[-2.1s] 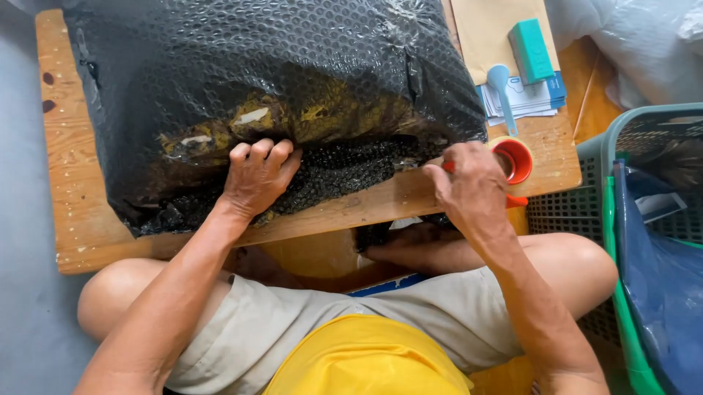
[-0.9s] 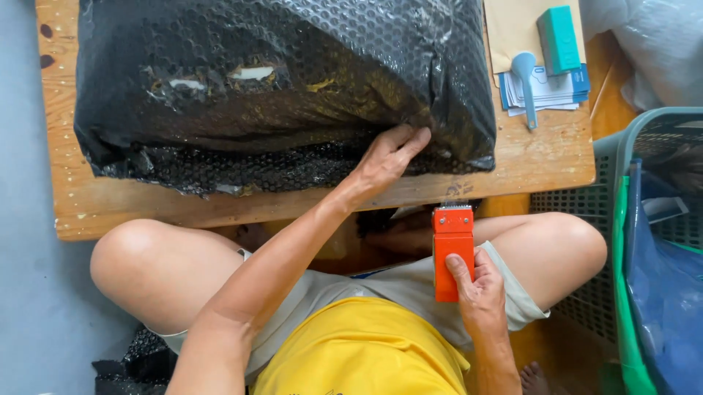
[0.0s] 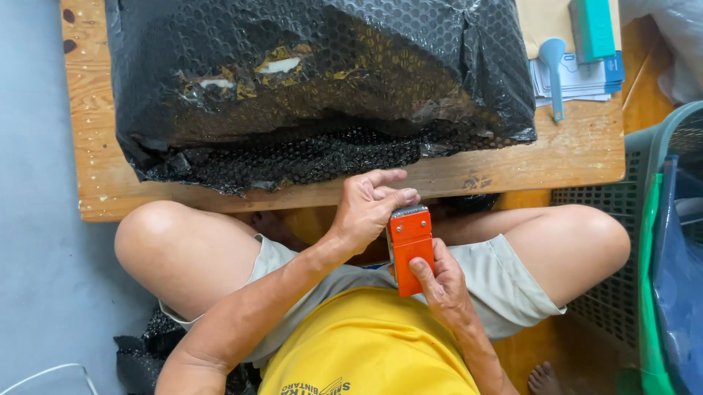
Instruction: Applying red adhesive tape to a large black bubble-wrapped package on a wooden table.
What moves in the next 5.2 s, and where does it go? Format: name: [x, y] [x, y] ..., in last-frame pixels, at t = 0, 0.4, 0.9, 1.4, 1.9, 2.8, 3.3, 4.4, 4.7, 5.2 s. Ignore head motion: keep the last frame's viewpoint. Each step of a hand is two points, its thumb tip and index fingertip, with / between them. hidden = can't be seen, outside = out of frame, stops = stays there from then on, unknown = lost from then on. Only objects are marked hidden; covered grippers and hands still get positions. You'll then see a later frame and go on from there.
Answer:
red tape dispenser with tape roll: [411, 249] [407, 251] [395, 255] [409, 233] [593, 168] stops
piece of clear tape: hidden hidden [375, 193] [406, 206] [425, 193] [386, 209] [456, 246] [408, 126] [408, 145] [388, 226]
large black bubble-wrapped package: [319, 60] [319, 60] [319, 60] [319, 60] [319, 60] [319, 60] [319, 60] [323, 41] [327, 35] [327, 33]
left hand: [408, 198]/[404, 174] [394, 190]/[389, 172] [374, 178]/[363, 145] [428, 252]/[452, 239] [422, 214]/[403, 157] [331, 163]/[370, 170] [365, 202]/[353, 156] [349, 154]/[342, 158] [344, 120]/[337, 128] [345, 102]/[338, 86]
right hand: [413, 263]/[410, 249] [408, 264]/[408, 261] [398, 263]/[402, 268] [418, 244]/[411, 255] [573, 185]/[600, 179] [412, 225]/[403, 222] [474, 236]/[443, 208] [410, 114]/[382, 118] [413, 137]/[404, 117] [402, 217]/[397, 216]

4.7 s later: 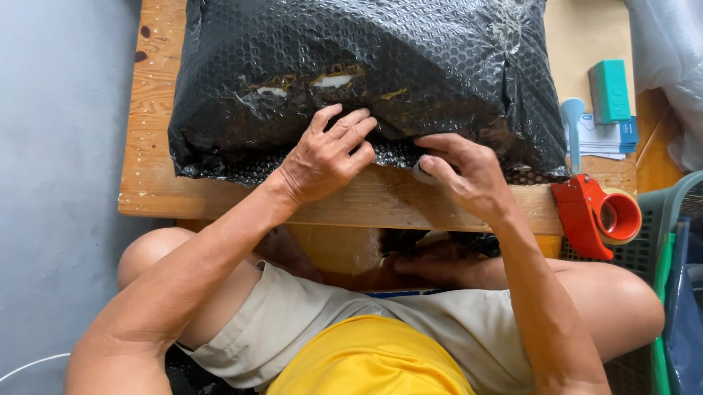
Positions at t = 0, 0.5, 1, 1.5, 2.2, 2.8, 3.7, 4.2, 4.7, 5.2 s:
piece of clear tape: [424, 170] [398, 244] [402, 204] [432, 204] [398, 261] [382, 264] [405, 237] [391, 223] [449, 178] [377, 71]
large black bubble-wrapped package: [368, 66] [365, 66] [357, 64] [368, 70] [365, 88] [365, 88] [363, 92] [370, 79] [359, 70] [356, 55]
left hand: [370, 141]/[362, 148] [370, 127]/[367, 112] [374, 123]/[369, 126] [383, 162]/[373, 143] [384, 260]/[382, 258] [376, 265]/[373, 264] [365, 192]/[362, 196] [375, 159]/[369, 162] [381, 162]/[375, 169] [371, 178]/[372, 174]
right hand: [430, 163]/[422, 145] [411, 237]/[407, 236] [397, 197]/[437, 179] [430, 195]/[455, 182] [430, 273]/[415, 251] [404, 266]/[397, 251] [416, 252]/[411, 239] [402, 232]/[395, 219] [404, 240]/[450, 185] [348, 133]/[371, 70]

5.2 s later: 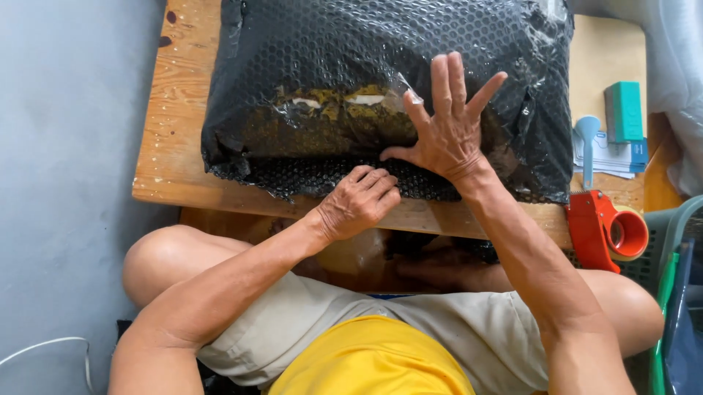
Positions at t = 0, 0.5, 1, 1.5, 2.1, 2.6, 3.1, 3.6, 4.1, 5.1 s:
piece of clear tape: [404, 92] [420, 101] [444, 88] [499, 98] [412, 143] [425, 195] [418, 245] [416, 241] [449, 237] [421, 222]
large black bubble-wrapped package: [390, 77] [389, 74] [390, 66] [385, 61] [382, 62] [376, 74] [394, 81] [394, 81] [394, 81] [378, 85]
left hand: [391, 195]/[393, 191] [392, 166]/[392, 164] [390, 155]/[390, 153] [391, 128]/[391, 129] [399, 121]/[397, 125] [390, 146]/[397, 149] [410, 150]/[405, 143] [419, 213]/[422, 173] [410, 185]/[401, 171] [375, 166]/[385, 159]
right hand: [368, 148]/[400, 91] [383, 138]/[420, 102] [394, 131]/[451, 92] [475, 114]/[503, 82] [420, 171]/[418, 151] [436, 205]/[424, 193] [425, 253]/[418, 249] [420, 237]/[411, 239] [463, 243]/[465, 237] [413, 235]/[439, 193]

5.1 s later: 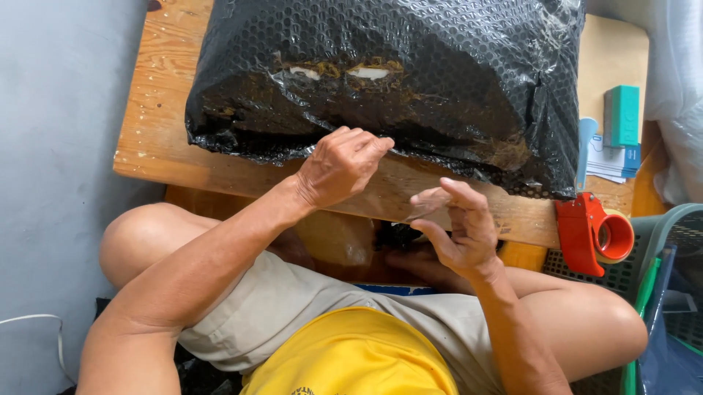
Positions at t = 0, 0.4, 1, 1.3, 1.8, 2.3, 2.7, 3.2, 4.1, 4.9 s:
piece of clear tape: [424, 208] [422, 153] [405, 111] [408, 111] [411, 123] [411, 153] [387, 210] [382, 210] [397, 175] [413, 117]
large black bubble-wrapped package: [390, 60] [379, 49] [384, 48] [386, 47] [400, 49] [407, 53] [393, 55] [383, 55] [393, 53] [401, 48]
left hand: [379, 148]/[391, 142] [389, 100]/[389, 103] [385, 105]/[387, 87] [381, 116]/[383, 93] [390, 130]/[394, 98] [393, 131]/[407, 131] [390, 194]/[382, 196] [383, 197]/[373, 200] [391, 145]/[395, 148] [397, 122]/[398, 97]
right hand: [415, 221]/[445, 179] [429, 158]/[468, 121] [414, 127]/[445, 85] [411, 120]/[434, 89] [414, 127]/[489, 87] [416, 162]/[433, 121] [394, 147]/[380, 130] [372, 161]/[373, 155] [435, 121]/[406, 90] [426, 130]/[444, 122]

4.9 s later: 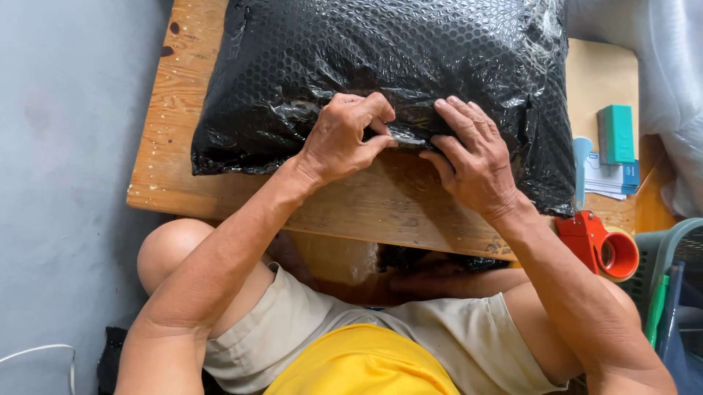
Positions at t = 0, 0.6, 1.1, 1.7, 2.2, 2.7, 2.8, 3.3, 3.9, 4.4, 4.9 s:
piece of clear tape: [406, 136] [406, 110] [398, 113] [403, 100] [401, 105] [407, 109] [405, 110] [408, 105] [411, 119] stops
left hand: [391, 141]/[391, 119] [389, 125]/[382, 81] [411, 116]/[370, 61] [395, 84]/[366, 69] [422, 115]/[370, 62] [403, 89]/[371, 57] [397, 86]/[370, 62] [401, 87]/[371, 53] [386, 111]/[379, 73] [477, 179]/[464, 185] [469, 182]/[456, 188]
right hand: [419, 148]/[436, 140] [403, 128]/[416, 122] [412, 110]/[425, 112] [421, 81]/[451, 73] [389, 116]/[452, 65] [401, 80]/[443, 74] [422, 77]/[443, 76] [401, 114]/[446, 67] [472, 113]/[480, 100] [488, 166]/[473, 161] [465, 170]/[440, 164]

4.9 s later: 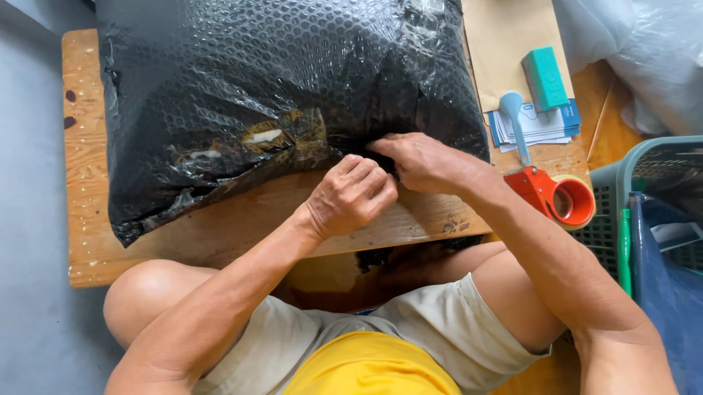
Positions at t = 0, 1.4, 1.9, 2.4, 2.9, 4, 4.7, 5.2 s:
large black bubble-wrapped package: [286, 82] [285, 87] [284, 82] [279, 82] [288, 82] [295, 81] [278, 71] [265, 78]
left hand: [392, 175]/[384, 183] [428, 164]/[427, 169] [422, 171]/[423, 165] [414, 168]/[418, 161] [437, 150]/[425, 152] [459, 112]/[441, 98] [165, 205]/[87, 146] [139, 217]/[85, 148]
right hand: [396, 157]/[372, 157] [429, 141]/[413, 174] [537, 95]/[471, 116] [457, 160]/[477, 137] [496, 183]/[484, 147] [458, 160]/[497, 125] [186, 212]/[183, 211] [181, 181]/[168, 178]

